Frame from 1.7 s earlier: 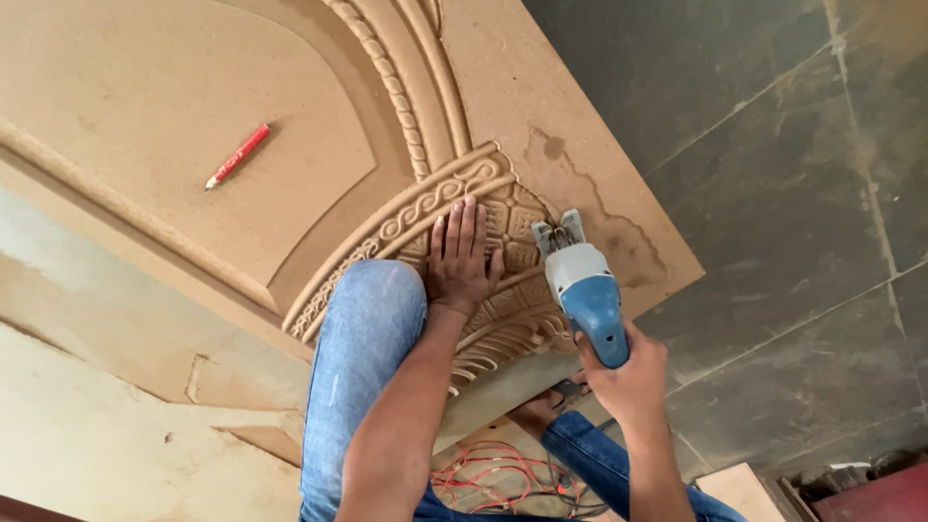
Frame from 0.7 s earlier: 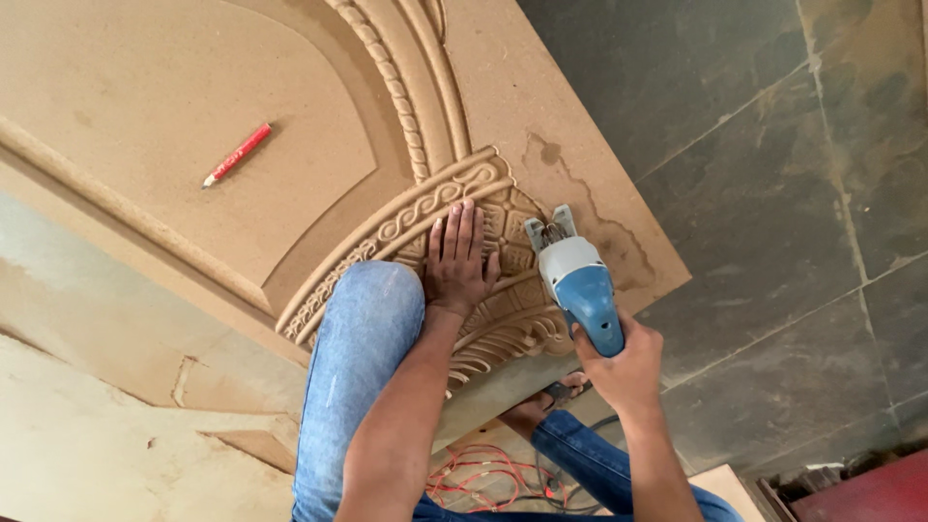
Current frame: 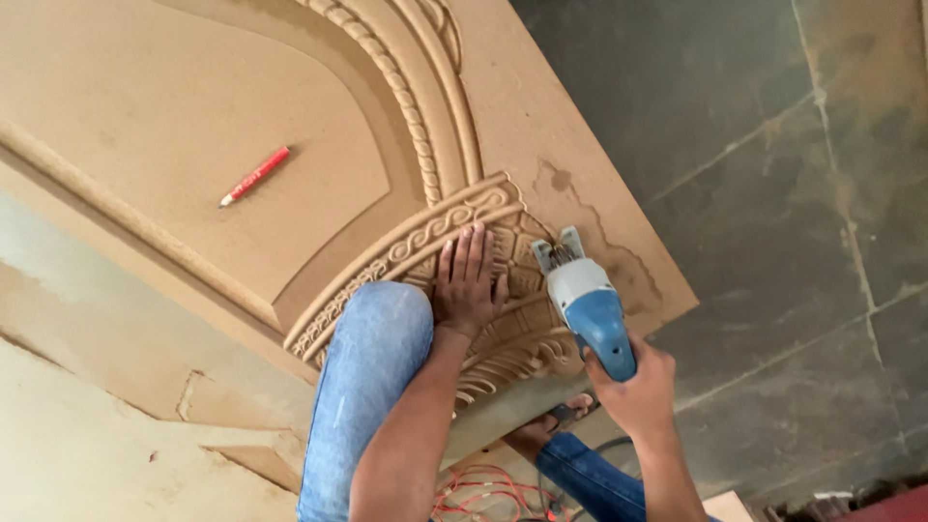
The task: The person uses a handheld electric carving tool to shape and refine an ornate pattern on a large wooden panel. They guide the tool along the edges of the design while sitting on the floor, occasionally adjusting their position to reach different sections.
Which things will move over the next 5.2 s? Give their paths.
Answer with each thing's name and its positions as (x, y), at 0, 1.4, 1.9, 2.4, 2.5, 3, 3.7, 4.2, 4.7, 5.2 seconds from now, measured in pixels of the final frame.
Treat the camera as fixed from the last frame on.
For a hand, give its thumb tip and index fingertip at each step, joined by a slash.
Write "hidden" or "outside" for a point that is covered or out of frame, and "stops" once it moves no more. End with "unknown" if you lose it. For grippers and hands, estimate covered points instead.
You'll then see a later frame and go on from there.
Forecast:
blue and grey electric jigsaw: (587, 304) (587, 296) (585, 290) (583, 284) (583, 284) (583, 279) (574, 287) (568, 294) (565, 290) (564, 286)
left hand: (503, 271)/(488, 230) (503, 272)/(490, 231) (503, 272)/(490, 231) (503, 271)/(490, 230) (503, 271)/(491, 230) (502, 269)/(489, 228) (442, 170)/(418, 112) (423, 186)/(406, 119) stops
right hand: (587, 348)/(603, 344) (594, 345)/(605, 332) (593, 338)/(609, 333) (593, 336)/(606, 322) (594, 335)/(606, 321) (594, 327)/(607, 314) (579, 331)/(594, 308) (570, 342)/(586, 309) stops

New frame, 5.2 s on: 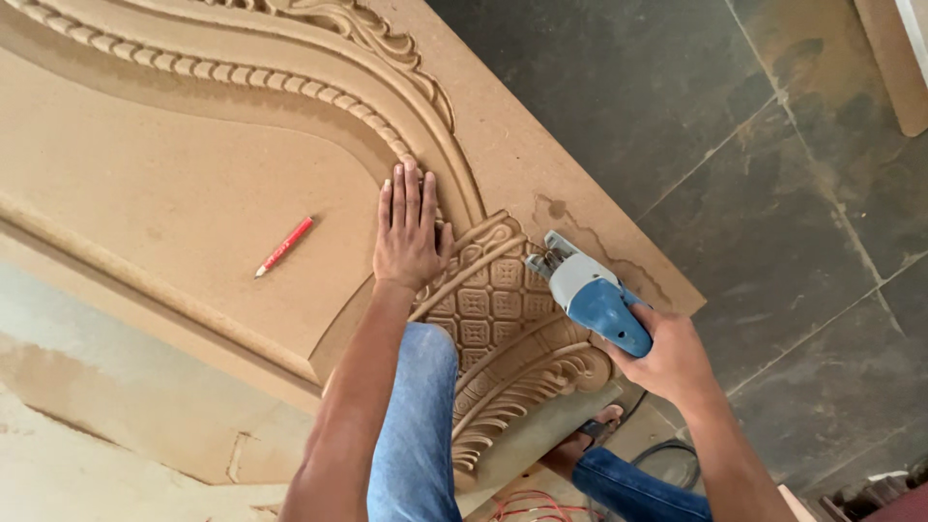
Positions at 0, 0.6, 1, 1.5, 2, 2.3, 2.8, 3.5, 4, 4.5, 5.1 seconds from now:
blue and grey electric jigsaw: (592, 296) (590, 292) (588, 291) stops

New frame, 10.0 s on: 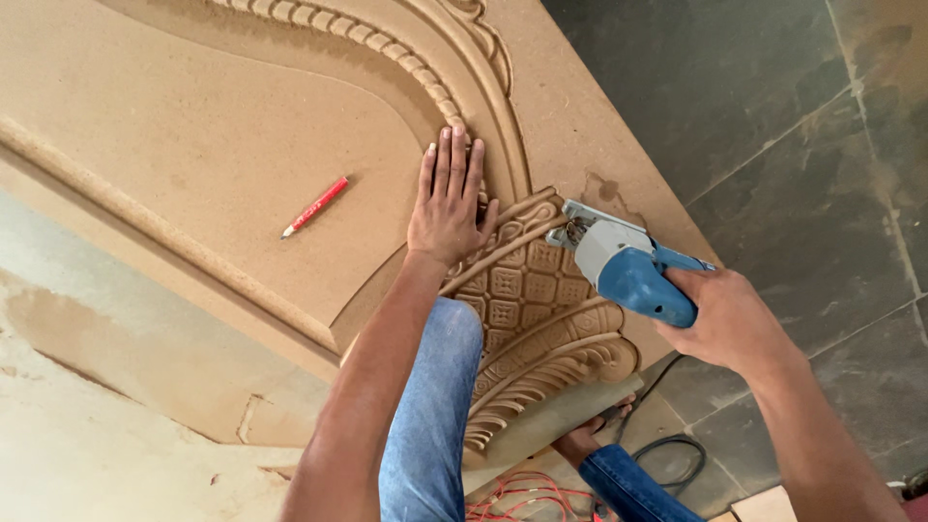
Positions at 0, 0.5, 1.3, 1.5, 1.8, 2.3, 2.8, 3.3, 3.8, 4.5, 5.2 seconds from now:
blue and grey electric jigsaw: (625, 265) (625, 262) (622, 265) (618, 268) (618, 268) (627, 272) (619, 269) (635, 282) (629, 273) (619, 268) (616, 267)
right hand: (656, 318)/(663, 296) (657, 315)/(664, 291) (640, 322)/(651, 297) (632, 324)/(641, 301) (638, 322)/(646, 303) (639, 334)/(650, 317) (639, 328)/(647, 299) (651, 334)/(665, 307) (643, 327)/(656, 305) (624, 323)/(638, 305) (612, 321)/(624, 305)

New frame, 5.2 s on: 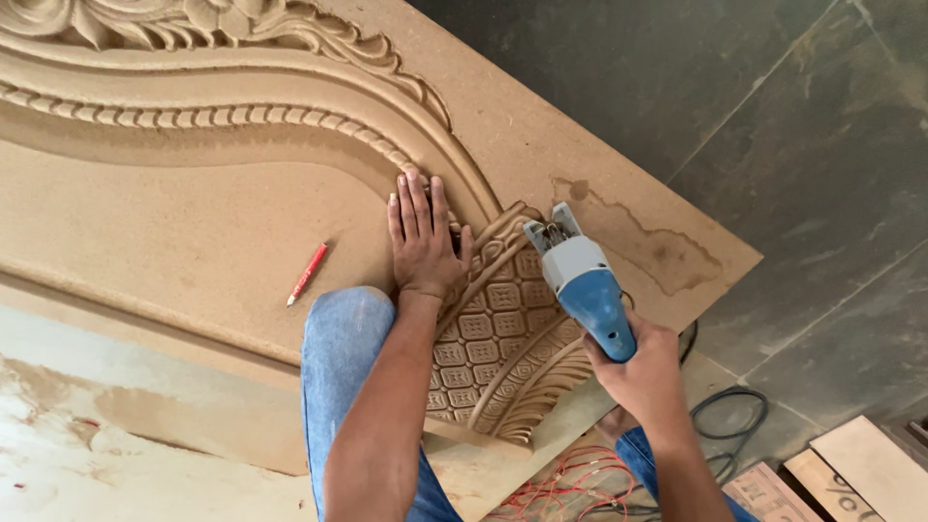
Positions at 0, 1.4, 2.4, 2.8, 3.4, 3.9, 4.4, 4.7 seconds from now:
left hand: (466, 228)/(431, 178) (466, 226)/(432, 176) (465, 227)/(430, 176) (464, 225)/(431, 176) (467, 225)/(431, 175) (464, 223)/(429, 174) (486, 277)/(493, 242) (488, 284)/(494, 245)
right hand: (585, 338)/(598, 319) (582, 331)/(600, 322) (587, 329)/(602, 310) (587, 329)/(604, 316) (594, 326)/(607, 307) (606, 319)/(619, 301) stops

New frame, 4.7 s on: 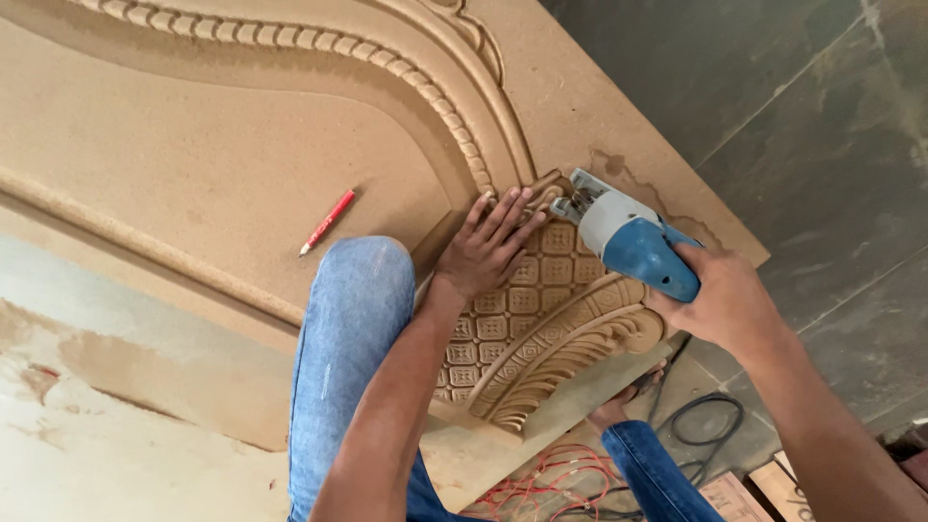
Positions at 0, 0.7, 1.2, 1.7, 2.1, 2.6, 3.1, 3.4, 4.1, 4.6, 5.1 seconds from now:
right hand: (651, 293)/(667, 265) (656, 288)/(670, 266) (656, 286)/(671, 265) (662, 283)/(673, 255) (653, 291)/(671, 253) (652, 292)/(669, 258) (658, 290)/(673, 260) (659, 289)/(674, 260) (652, 284)/(664, 256) (639, 289)/(652, 266) (626, 293)/(637, 274)

